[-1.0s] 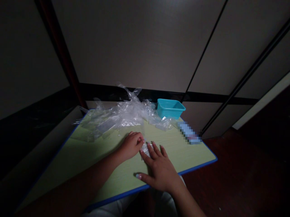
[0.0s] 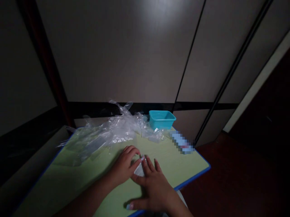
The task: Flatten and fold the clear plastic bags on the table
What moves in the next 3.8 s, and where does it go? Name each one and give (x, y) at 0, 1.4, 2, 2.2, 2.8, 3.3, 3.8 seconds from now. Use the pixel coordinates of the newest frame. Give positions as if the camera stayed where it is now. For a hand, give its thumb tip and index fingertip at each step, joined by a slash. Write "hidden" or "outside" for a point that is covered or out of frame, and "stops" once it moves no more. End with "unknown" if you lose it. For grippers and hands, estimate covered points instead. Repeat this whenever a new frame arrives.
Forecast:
left hand: (140, 160)/(141, 158) (135, 160)/(137, 156) (135, 160)/(136, 148) (134, 160)/(136, 147) (134, 177)/(142, 165) (137, 175)/(144, 159) (138, 187)/(145, 162)
right hand: (131, 215)/(130, 173) (139, 195)/(136, 168) (136, 210)/(136, 174) (140, 206)/(139, 177) (140, 206)/(137, 183) (140, 205)/(137, 182) (141, 212)/(137, 183)

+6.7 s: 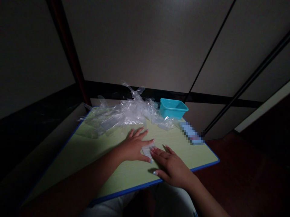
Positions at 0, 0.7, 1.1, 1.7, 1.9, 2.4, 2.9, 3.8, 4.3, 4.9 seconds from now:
right hand: (154, 175)/(150, 154) (149, 180)/(144, 152) (149, 180)/(144, 152) (144, 178)/(141, 151) (143, 177)/(140, 151) (148, 174)/(146, 151) (147, 180)/(147, 150) (149, 179)/(146, 158) stops

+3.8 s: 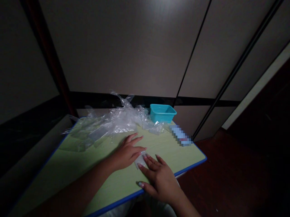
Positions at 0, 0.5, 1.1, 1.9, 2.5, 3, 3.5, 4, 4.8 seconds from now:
left hand: (139, 152)/(146, 150) (140, 157)/(138, 162) (139, 160)/(145, 151) (147, 172)/(151, 149) (142, 159)/(147, 146) (136, 144)/(142, 134) (137, 145)/(142, 134) (135, 142)/(140, 133) (138, 151)/(136, 133)
right hand: (141, 188)/(138, 166) (141, 189)/(138, 166) (141, 188)/(138, 165) (141, 188)/(139, 173) (141, 189)/(137, 168) (127, 167)/(123, 151) (125, 167)/(121, 153) (124, 166)/(121, 152) (143, 134)/(143, 138)

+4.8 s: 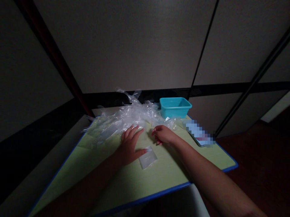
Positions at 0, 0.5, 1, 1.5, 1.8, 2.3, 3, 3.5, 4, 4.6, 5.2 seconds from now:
small folded clear plastic bag: (147, 157) (147, 157) (148, 157) (148, 157) (148, 157) (148, 157) (148, 157) (148, 157) (147, 150) (143, 142) (143, 145)
right hand: (152, 131)/(151, 136) (152, 129)/(149, 134) (149, 131)/(150, 135) (149, 141)/(152, 149) (146, 145)/(151, 148) (151, 151)/(153, 147) (148, 146)/(150, 144) (145, 149)/(147, 147) (146, 144)/(149, 141) stops

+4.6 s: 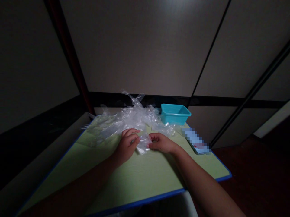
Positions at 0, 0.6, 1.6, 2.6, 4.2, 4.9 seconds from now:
small folded clear plastic bag: (144, 145) (143, 147) (145, 141) (146, 139) (174, 116) (169, 118)
left hand: (139, 138)/(139, 144) (143, 138)/(144, 135) (143, 139)/(146, 139) (146, 142)/(148, 140) (164, 121)/(166, 115) (166, 124)/(166, 123)
right hand: (146, 149)/(151, 145) (145, 148)/(151, 145) (148, 137)/(152, 137) (148, 134)/(152, 137) (182, 111)/(185, 114) (168, 108)/(168, 107)

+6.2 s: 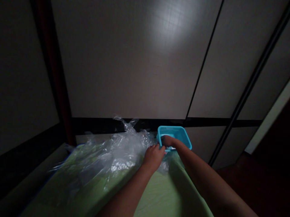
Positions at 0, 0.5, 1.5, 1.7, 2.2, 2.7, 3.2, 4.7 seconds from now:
small folded clear plastic bag: (169, 147) (164, 143) hidden hidden hidden hidden hidden hidden
pile of crumpled clear plastic bags: (118, 153) (118, 153) (127, 149) (125, 149) (114, 148) (115, 150) (113, 158) (116, 163)
left hand: (164, 153)/(163, 150) (163, 153)/(162, 143) (138, 121)/(138, 115) (129, 124)/(129, 116) (101, 130)/(113, 126) (113, 167)/(110, 148) (94, 162)/(93, 144) (119, 175)/(125, 180)
right hand: (156, 140)/(155, 139) (168, 152)/(166, 148) (165, 168)/(164, 160) (148, 185)/(146, 170) (128, 154)/(133, 139) (116, 175)/(113, 157) (128, 165)/(132, 144) (134, 185)/(137, 182)

